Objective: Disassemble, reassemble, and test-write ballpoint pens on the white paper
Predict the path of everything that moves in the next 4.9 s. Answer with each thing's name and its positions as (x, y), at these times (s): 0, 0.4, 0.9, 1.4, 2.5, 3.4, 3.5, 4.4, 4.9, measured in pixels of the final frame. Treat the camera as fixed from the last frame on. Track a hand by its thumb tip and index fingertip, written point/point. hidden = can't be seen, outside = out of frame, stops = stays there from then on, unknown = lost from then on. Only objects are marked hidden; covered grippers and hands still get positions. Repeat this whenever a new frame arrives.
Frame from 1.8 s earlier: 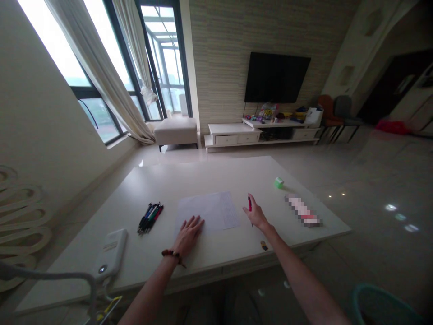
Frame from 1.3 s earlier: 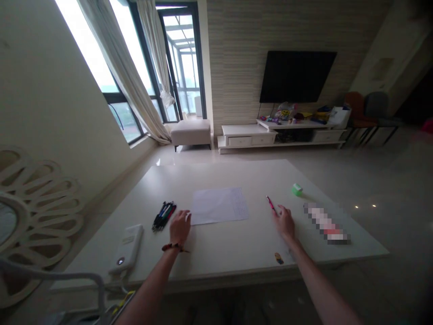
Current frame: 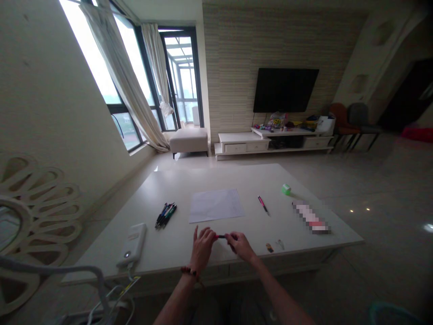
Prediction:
black pen grip section: hidden hidden hidden hidden hidden (225, 220) (226, 218) (239, 225) (240, 225)
small pen spring: hidden hidden hidden hidden hidden hidden hidden (222, 229) (229, 219)
right hand: (226, 235)/(229, 246) (225, 226)/(227, 240) (226, 225)/(226, 241) (223, 225)/(223, 236) (221, 227)/(223, 231) (226, 220)/(227, 212) (227, 217)/(227, 210) (224, 228)/(223, 231) (228, 217)/(228, 221)

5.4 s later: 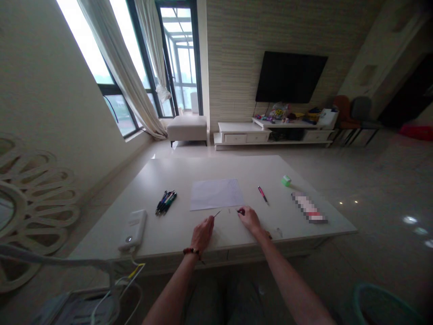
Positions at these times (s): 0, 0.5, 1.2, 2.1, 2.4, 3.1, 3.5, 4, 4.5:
thin pen refill: (217, 214) (218, 209) (225, 213) (225, 213) (225, 213) (224, 213) (230, 200) (220, 210) (220, 210)
left hand: (213, 222)/(214, 224) (212, 222)/(214, 223) (214, 218)/(214, 221) (168, 230)/(167, 229) (214, 216)/(208, 216) (210, 220)/(213, 210) (216, 217)/(217, 213) stops
right hand: (241, 214)/(240, 212) (221, 205)/(219, 207) (263, 217)/(262, 216) (286, 220)/(285, 216) (252, 217)/(253, 216) (225, 219)/(225, 217) (227, 202)/(225, 204) (219, 210)/(218, 209) (232, 209)/(234, 210)

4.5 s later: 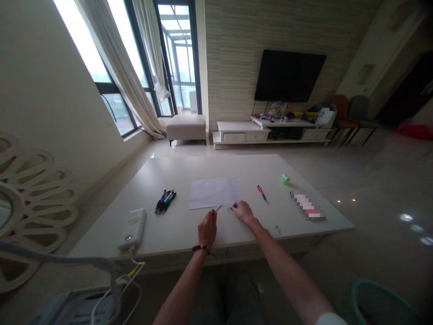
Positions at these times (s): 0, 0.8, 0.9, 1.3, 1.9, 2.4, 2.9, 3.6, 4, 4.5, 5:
small pen spring: (229, 211) (228, 210) (229, 209) (235, 201) (235, 197) (226, 201) (222, 207) hidden hidden hidden hidden
right hand: (231, 208)/(233, 208) (229, 209)/(229, 204) (229, 209)/(230, 207) (236, 202)/(235, 203) (234, 197)/(232, 196) (228, 199)/(228, 199) (222, 207)/(223, 205) (231, 196)/(229, 199) (222, 207)/(222, 210) (223, 208)/(228, 218) (227, 206)/(232, 214)

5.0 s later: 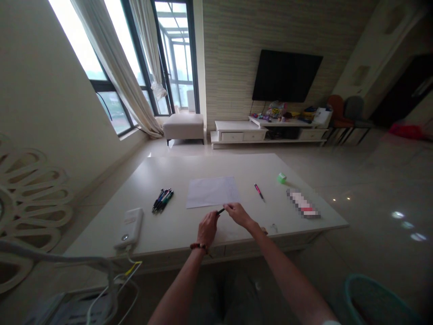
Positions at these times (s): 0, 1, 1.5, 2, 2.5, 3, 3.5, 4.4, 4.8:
pink ballpoint pen: (218, 213) (220, 216) (220, 216) (220, 214) (223, 224) (264, 204) (255, 200) (236, 192) (234, 192)
white sheet of paper: (212, 192) (212, 192) (212, 192) (212, 192) (212, 192) (214, 192) (212, 209) stops
left hand: (218, 217)/(218, 213) (221, 219)/(220, 219) (221, 220)/(221, 220) (219, 217)/(220, 217) (220, 210)/(225, 212) (217, 212)/(216, 202) (206, 227)/(210, 216) stops
right hand: (224, 205)/(229, 213) (225, 209)/(230, 219) (226, 210)/(231, 219) (227, 210)/(227, 220) (224, 233)/(221, 223) (275, 193)/(268, 199) (265, 189)/(263, 198) (229, 193)/(227, 194) (229, 194)/(227, 198)

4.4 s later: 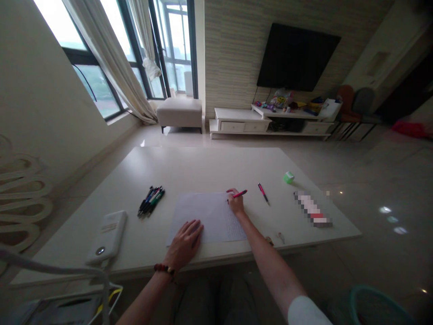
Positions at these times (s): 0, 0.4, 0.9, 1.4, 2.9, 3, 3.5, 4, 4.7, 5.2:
pink ballpoint pen: (238, 195) (236, 194) (239, 193) (267, 191) stops
green ballpoint pen: hidden hidden hidden hidden (150, 195) (154, 199) (215, 226) (218, 229) (212, 224) (211, 224)
left hand: (199, 236)/(206, 226) (199, 236)/(205, 226) (198, 236)/(205, 226) (199, 233)/(205, 223) (156, 201)/(152, 203) (168, 200)/(165, 202) (213, 230)/(212, 221) (218, 233)/(217, 233) (211, 227)/(211, 226) (210, 227)/(211, 226)
right hand: (229, 194)/(226, 195) (229, 195)/(227, 199) (233, 196)/(235, 188) (264, 193)/(266, 184) (234, 222)/(232, 214) (231, 221)/(228, 223) (226, 219)/(225, 229) unknown

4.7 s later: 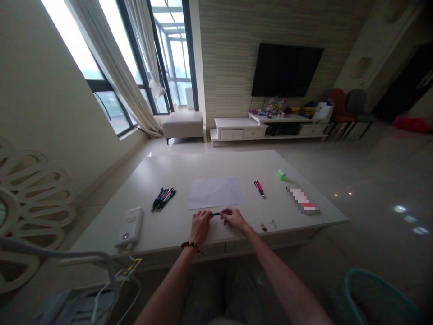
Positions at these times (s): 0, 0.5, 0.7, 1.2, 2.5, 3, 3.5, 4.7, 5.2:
black pen grip section: hidden hidden hidden hidden hidden (218, 199) (230, 202) hidden hidden
thin pen refill: hidden hidden hidden hidden hidden hidden (215, 202) (215, 203) (228, 204)
left hand: (213, 217)/(213, 217) (212, 216)/(213, 216) (212, 217)/(213, 216) (212, 217)/(213, 216) (211, 214)/(213, 209) (215, 211)/(218, 209) (213, 212)/(216, 212) stops
right hand: (220, 211)/(221, 217) (220, 210)/(221, 216) (220, 211)/(220, 216) (220, 210)/(220, 214) (214, 202)/(214, 199) (218, 196)/(218, 193) (228, 201)/(228, 197) (221, 204)/(220, 209) (227, 202)/(228, 204)

